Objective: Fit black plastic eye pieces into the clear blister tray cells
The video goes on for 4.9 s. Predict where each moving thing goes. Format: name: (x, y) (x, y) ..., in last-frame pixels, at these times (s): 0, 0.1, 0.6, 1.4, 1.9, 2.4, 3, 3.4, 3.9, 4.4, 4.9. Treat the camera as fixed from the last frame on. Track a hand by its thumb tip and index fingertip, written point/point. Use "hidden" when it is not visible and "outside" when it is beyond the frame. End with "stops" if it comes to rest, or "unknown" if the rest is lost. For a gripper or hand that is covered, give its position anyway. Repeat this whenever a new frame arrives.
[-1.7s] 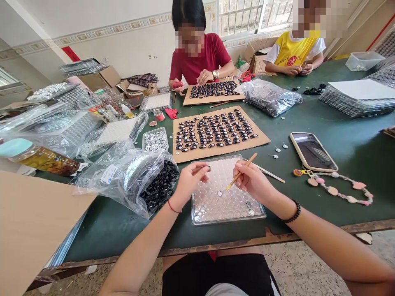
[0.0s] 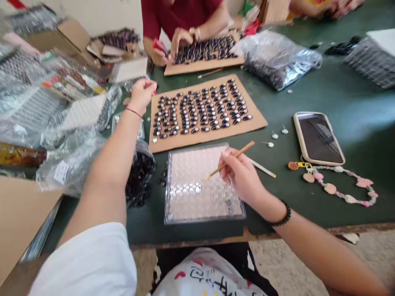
wooden pick-up stick with yellow tip: (230, 161) (231, 164) (207, 195) (217, 183) (208, 182) (203, 191) (207, 183) (210, 184) (220, 176) (219, 177) (216, 180)
right hand: (223, 157)/(223, 169) (223, 158)/(224, 170) (196, 196)/(200, 199) (209, 182)/(208, 184) (202, 183)/(201, 183) (197, 195)/(196, 192) (201, 184)/(199, 184) (200, 186)/(199, 185) (211, 177)/(209, 180) (208, 179)/(206, 181) (207, 182)/(205, 184)

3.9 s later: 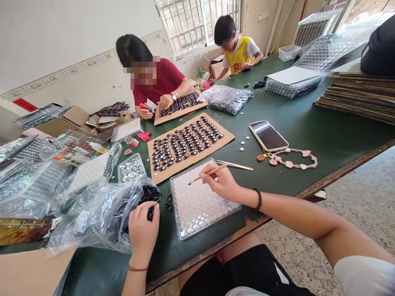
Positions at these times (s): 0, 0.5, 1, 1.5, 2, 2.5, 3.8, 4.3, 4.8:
wooden pick-up stick with yellow tip: (207, 173) (207, 174) (206, 177) (209, 170) (210, 168) (211, 179) (210, 192) (209, 172) (209, 171)
black oval plastic eye piece: hidden hidden hidden hidden (178, 182) (190, 193) (193, 192) (198, 194) (199, 194)
left hand: (159, 205)/(158, 203) (163, 211)/(162, 211) (159, 213)/(157, 209) (160, 194)/(161, 195) (182, 184)/(182, 178) (199, 191)/(198, 194) (199, 192)/(201, 187) (204, 195)/(208, 191) (203, 196)/(207, 193)
right hand: (201, 174)/(202, 179) (200, 177)/(200, 181) (200, 179)/(200, 183) (202, 172)/(204, 175) (204, 169)/(206, 172) (208, 179)/(204, 184) (203, 193)/(204, 198) (204, 165)/(208, 176) (204, 164)/(208, 174)

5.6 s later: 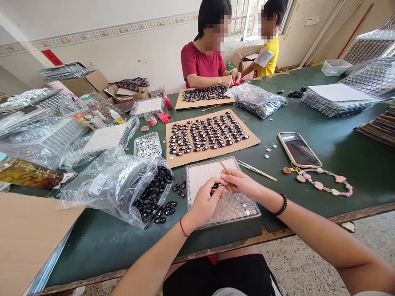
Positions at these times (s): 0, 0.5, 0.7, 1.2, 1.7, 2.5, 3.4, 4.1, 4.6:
wooden pick-up stick with yellow tip: (227, 171) (245, 174) (245, 179) (240, 185) (242, 185) (254, 184) (244, 186) (239, 190) (231, 168)
black oval plastic eye piece: (217, 186) (215, 186) (216, 185) (215, 184) (216, 185) (208, 180) (215, 184) stops
left hand: (224, 187)/(227, 186) (222, 186)/(225, 184) (223, 186)/(224, 182) (223, 188)/(224, 181) (222, 188)/(223, 181) (213, 183)/(214, 177) (223, 187)/(222, 180) (220, 185)/(221, 182) (222, 185)/(221, 178)
right hand: (220, 175)/(226, 183) (241, 171)/(233, 181) (238, 179)/(231, 186) (229, 184)/(229, 189) (229, 184)/(228, 189) (240, 183)/(236, 186) (231, 185)/(231, 189) (226, 187)/(228, 193) (220, 175)/(222, 179)

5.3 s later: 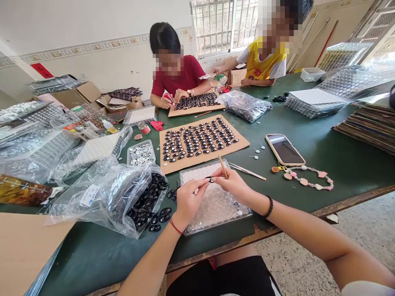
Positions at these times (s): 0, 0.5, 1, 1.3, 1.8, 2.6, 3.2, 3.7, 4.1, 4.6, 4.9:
wooden pick-up stick with yellow tip: (223, 168) (220, 175) (220, 175) (220, 172) (228, 159) (196, 117) (193, 124) (205, 179) (192, 212) (202, 181) (203, 184)
black oval plastic eye piece: (210, 179) (207, 180) (207, 181) (207, 181) (214, 170) (196, 124) hidden hidden hidden hidden hidden
black oval plastic eye piece: hidden hidden hidden hidden (178, 184) (174, 186) (170, 181) (177, 183) (183, 185) (191, 188) (191, 188)
left hand: (207, 185)/(209, 181) (208, 184)/(204, 184) (207, 185)/(206, 191) (207, 185)/(205, 194) (182, 175)/(181, 175) (177, 185)/(179, 177) (171, 178)/(174, 178) (169, 175)/(173, 173) (173, 178)/(173, 179) (191, 189)/(197, 187) (192, 189)/(192, 193)
right hand: (212, 178)/(213, 178) (213, 182)/(212, 180) (213, 183)/(212, 181) (212, 182)/(212, 181) (217, 170)/(217, 168) (199, 122)/(197, 123) (193, 127)/(196, 131) (197, 183)/(201, 188) (186, 219)/(189, 223) (197, 186)/(196, 188) (197, 189)/(196, 190)

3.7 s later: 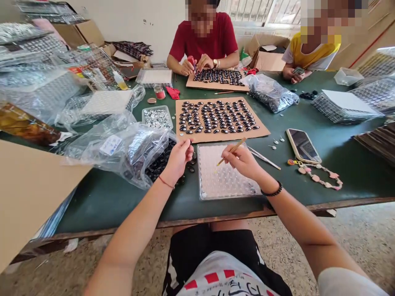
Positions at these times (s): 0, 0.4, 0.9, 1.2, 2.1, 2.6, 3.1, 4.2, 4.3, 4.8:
wooden pick-up stick with yellow tip: (231, 151) (217, 178) (228, 153) (229, 156) (237, 149) (246, 148) (245, 149) (234, 161) stops
black oval plastic eye piece: (199, 151) (205, 154) (212, 158) (211, 159) (210, 155) (181, 142) (208, 154) (208, 160) stops
left hand: (193, 141)/(195, 141) (197, 145)/(195, 147) (214, 158)/(217, 159) (212, 160)/(209, 164) (215, 157)/(213, 154) (184, 131)/(192, 134) (208, 152)/(208, 148) (218, 166)/(215, 160) stops
right hand: (224, 153)/(224, 160) (210, 183)/(211, 188) (223, 157)/(219, 159) (223, 159)/(220, 161) (231, 149)/(228, 153) (237, 148)/(235, 150) (236, 150)/(234, 151) (227, 162)/(222, 162) stops

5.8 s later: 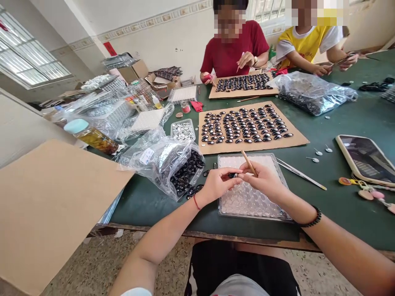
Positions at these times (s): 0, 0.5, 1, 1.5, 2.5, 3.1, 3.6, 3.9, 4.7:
wooden pick-up stick with yellow tip: (248, 163) (244, 165) (245, 161) (257, 151) (268, 134) (253, 96) (250, 95) (275, 91) (275, 167)
black oval plastic eye piece: (232, 175) (229, 174) (233, 172) (242, 161) (255, 140) (252, 104) hidden hidden hidden
black oval plastic eye piece: hidden hidden hidden hidden hidden (211, 167) (200, 154) (201, 156) hidden
left hand: (243, 180)/(243, 173) (238, 174)/(235, 173) (237, 173)/(237, 172) (220, 176)/(218, 164) (213, 166)/(214, 160) (209, 169)/(213, 166) (199, 154)/(203, 153) (200, 156)/(203, 154) (234, 167)/(233, 167)
right hand: (239, 174)/(240, 172) (237, 175)/(234, 175) (239, 173)/(237, 173) (247, 164)/(245, 163) (260, 141)/(257, 140) (256, 102)/(253, 102) (253, 101)/(250, 102) (269, 99)/(263, 110) (268, 169)/(264, 171)

